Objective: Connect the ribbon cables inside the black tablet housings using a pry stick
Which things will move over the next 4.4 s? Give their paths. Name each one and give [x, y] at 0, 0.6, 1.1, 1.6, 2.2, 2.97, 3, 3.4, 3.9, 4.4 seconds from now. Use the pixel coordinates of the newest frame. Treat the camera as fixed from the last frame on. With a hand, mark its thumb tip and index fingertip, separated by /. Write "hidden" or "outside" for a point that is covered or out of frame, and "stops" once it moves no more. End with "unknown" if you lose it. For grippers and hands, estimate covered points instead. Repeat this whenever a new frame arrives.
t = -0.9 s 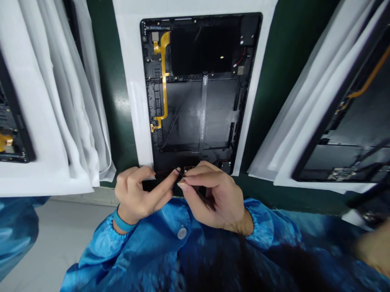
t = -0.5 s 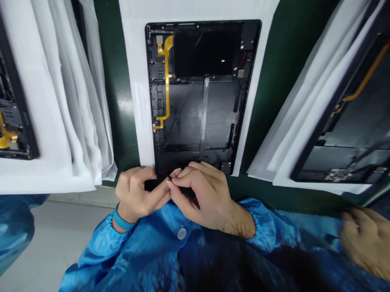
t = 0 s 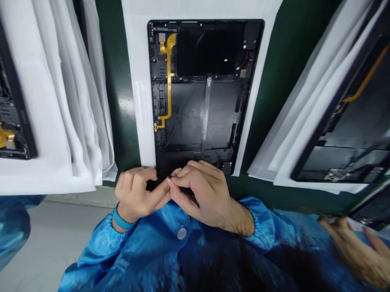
black pry stick: [190, 194] [191, 193] [192, 193] [198, 193] [213, 188] [205, 198] [202, 197] [189, 195] [186, 189] [189, 192]
left hand: [168, 181]/[170, 180] [170, 182]/[169, 180] [157, 180]/[164, 172] [159, 178]/[167, 171] [158, 178]/[167, 171] [167, 184]/[172, 170] [167, 184]/[173, 170] [168, 182]/[170, 172] stops
right hand: [171, 180]/[178, 189] [172, 180]/[178, 188] [175, 178]/[181, 191] [181, 179]/[185, 191] [194, 175]/[201, 184] [184, 192]/[196, 192] [183, 192]/[194, 194] [172, 182]/[178, 190] [172, 179]/[172, 181] [172, 181]/[177, 194]

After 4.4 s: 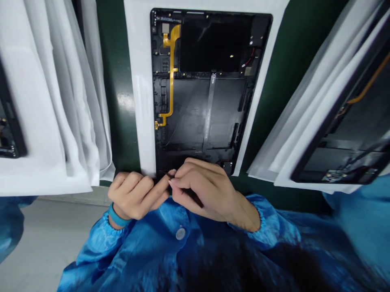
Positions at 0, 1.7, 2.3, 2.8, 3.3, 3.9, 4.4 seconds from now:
black pry stick: [190, 193] [185, 178] [195, 179] [217, 196] [211, 200] [204, 202] [232, 205]
left hand: [166, 183]/[168, 174] [159, 182]/[167, 177] [158, 186]/[168, 181] [167, 178]/[183, 170] [168, 178]/[183, 170] [169, 179]/[184, 169] [168, 181]/[183, 173]
right hand: [173, 181]/[178, 195] [185, 181]/[200, 199] [194, 178]/[209, 197] [195, 180]/[209, 196] [191, 179]/[206, 198] [191, 180]/[200, 201] [208, 185]/[213, 192]

